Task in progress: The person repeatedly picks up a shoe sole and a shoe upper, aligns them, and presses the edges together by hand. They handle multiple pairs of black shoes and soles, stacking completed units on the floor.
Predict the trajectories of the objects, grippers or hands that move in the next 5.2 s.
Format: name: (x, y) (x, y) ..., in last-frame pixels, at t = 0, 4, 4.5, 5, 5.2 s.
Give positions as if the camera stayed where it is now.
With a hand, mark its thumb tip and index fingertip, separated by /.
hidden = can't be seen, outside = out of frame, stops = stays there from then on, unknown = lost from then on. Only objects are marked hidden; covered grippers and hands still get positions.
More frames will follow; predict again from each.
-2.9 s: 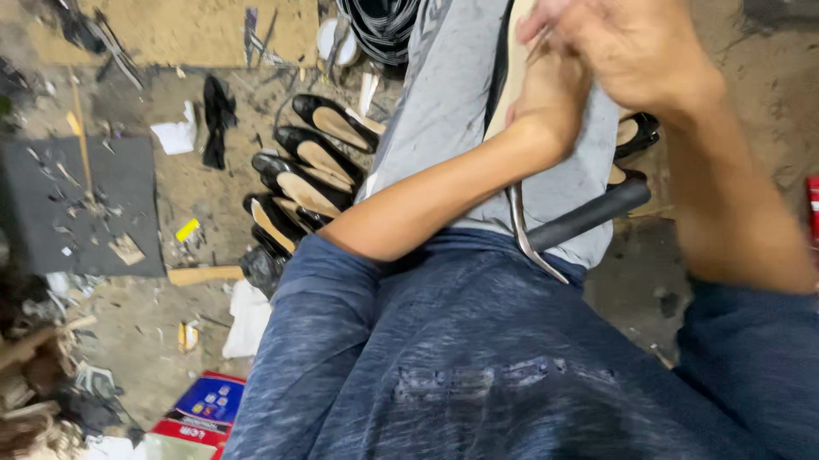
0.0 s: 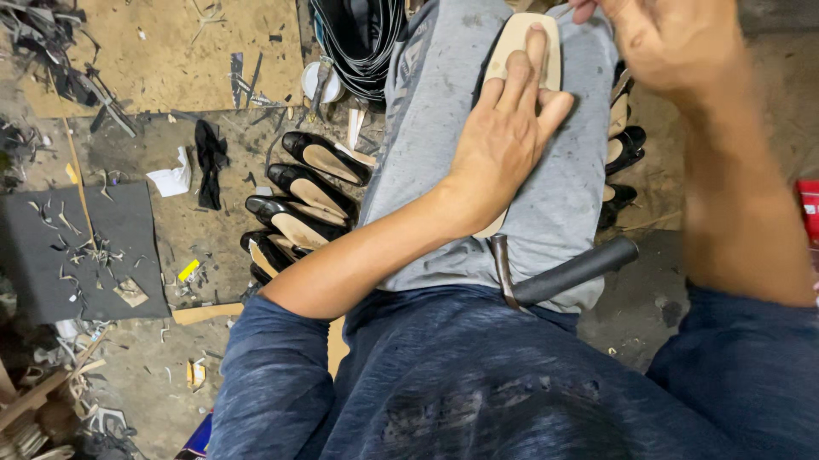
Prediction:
beige flat shoe sole: (512, 118) (558, 132) stops
glossy black shoe on a last: (481, 89) (439, 68) (498, 72) (341, 112) (294, 146)
left hand: (530, 114)/(539, 89) outside/(380, 9) (429, 64)/(469, 25) (314, 142)/(355, 119) (280, 134)/(290, 130)

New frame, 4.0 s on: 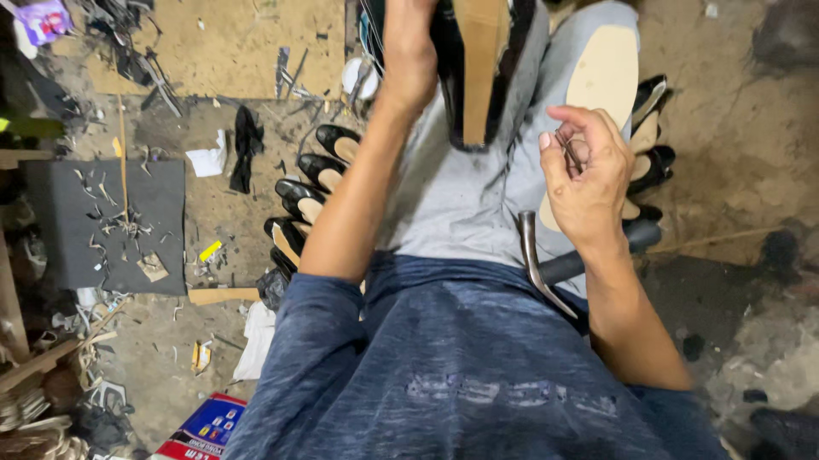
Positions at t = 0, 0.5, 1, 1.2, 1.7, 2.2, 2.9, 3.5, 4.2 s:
glossy black shoe on a last: (480, 54) (538, 57) (379, 96) (327, 137) hidden hidden hidden hidden hidden
glossy black shoe on a last: hidden hidden hidden hidden (622, 208) (622, 208) (619, 208) (633, 223) (550, 75)
thin silver marking pen: (568, 153) hidden hidden hidden (702, 204) (639, 211) (572, 219) hidden hidden
left hand: outside (472, 45)/(512, 16) (351, 121)/(392, 106) (316, 124)/(325, 122) (350, 83)/(347, 66) (506, 63)/(523, 53) (490, 59)/(502, 51) (505, 67)/(521, 53) (526, 19)/outside
right hand: (546, 137)/(553, 112) (539, 85)/(593, 25) (614, 85)/(629, 51) (708, 121)/(720, 102) (687, 200)/(689, 191) (581, 208)/(588, 209) (551, 209)/(608, 210) (633, 221)/(656, 228) (597, 145)/(630, 97)

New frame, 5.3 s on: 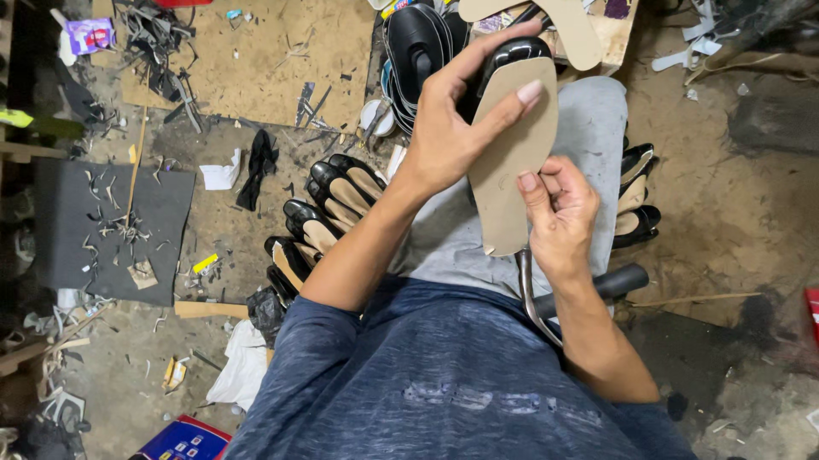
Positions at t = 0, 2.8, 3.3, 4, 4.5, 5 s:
beige flat shoe sole: (512, 153) (455, 116) (469, 117) (518, 129) (537, 160) (542, 155)
glossy black shoe on a last: (484, 128) (451, 120) (466, 121) (518, 129) (544, 149) (542, 146)
right hand: (523, 173)/(525, 178) (476, 185)/(490, 173) (484, 192)/(499, 183) (499, 221)/(534, 174) (496, 236)/(549, 157) (498, 238)/(553, 165)

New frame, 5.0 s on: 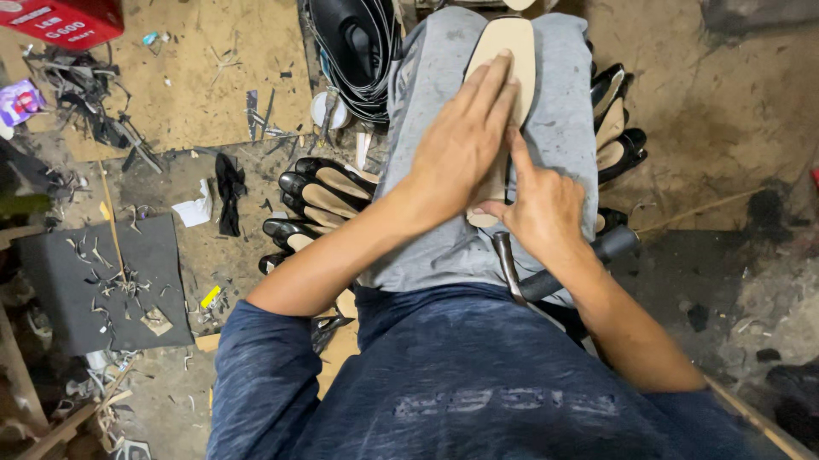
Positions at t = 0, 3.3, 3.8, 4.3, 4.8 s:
glossy black shoe on a last: (489, 120) (480, 104) (478, 102) (477, 102) (505, 128)
left hand: (494, 133)/(507, 75) (522, 109)/(523, 78) (521, 110)/(525, 73) (518, 112)/(523, 77) (508, 105)/(517, 75)

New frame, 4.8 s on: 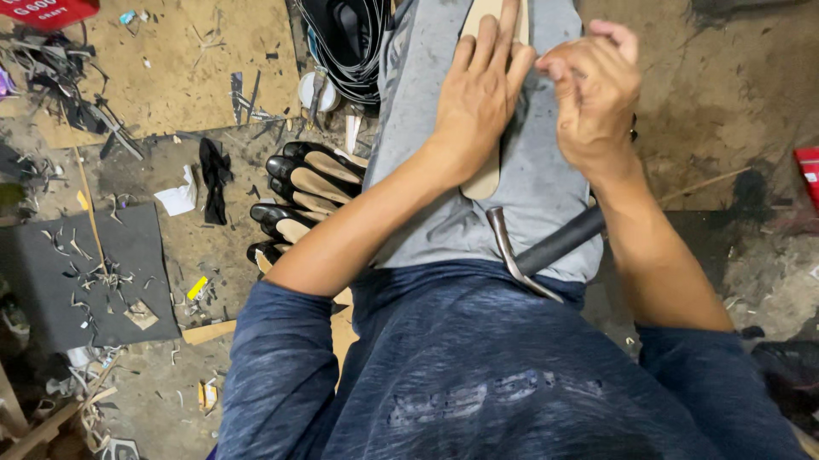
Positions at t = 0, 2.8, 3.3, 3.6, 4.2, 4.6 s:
glossy black shoe on a last: (499, 102) (469, 58) (462, 52) (458, 46) (444, 31) (383, 23)
thin silver marking pen: hidden hidden (523, 143) (513, 148) (498, 117) (522, 99)
left hand: (502, 78)/(511, 46) outside unknown
right hand: (556, 58)/(546, 70) (531, 151)/(561, 122) (496, 130)/(499, 129) (484, 138)/(485, 135) (460, 117)/(489, 52) (497, 103)/(510, 58)

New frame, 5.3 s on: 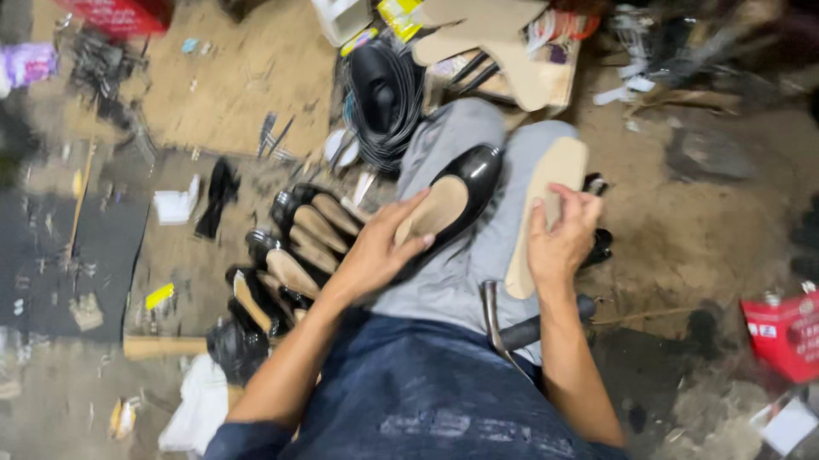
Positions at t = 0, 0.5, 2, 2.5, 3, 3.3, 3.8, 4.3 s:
glossy black shoe on a last: (442, 211) (304, 242) hidden hidden hidden hidden hidden hidden
glossy black shoe on a last: hidden hidden hidden (544, 304) (545, 303) (541, 305) (630, 267) (529, 171)
thin silver marking pen: (563, 205) (591, 206) (605, 266) hidden hidden hidden (637, 324) hidden
left hand: (428, 247)/(422, 197) (304, 242)/(296, 243) (496, 140)/(510, 130) (480, 129)/(491, 122) (472, 130)/(483, 124) (470, 130)/(481, 125) (487, 133)/(501, 122) (520, 83)/(583, 101)
right hand: (538, 204)/(552, 188) (572, 200)/(582, 185) (598, 254)/(601, 253) (527, 300)/(525, 303) (538, 282)/(546, 290) (530, 297)/(530, 304) (624, 310)/(615, 316) (595, 235)/(563, 204)

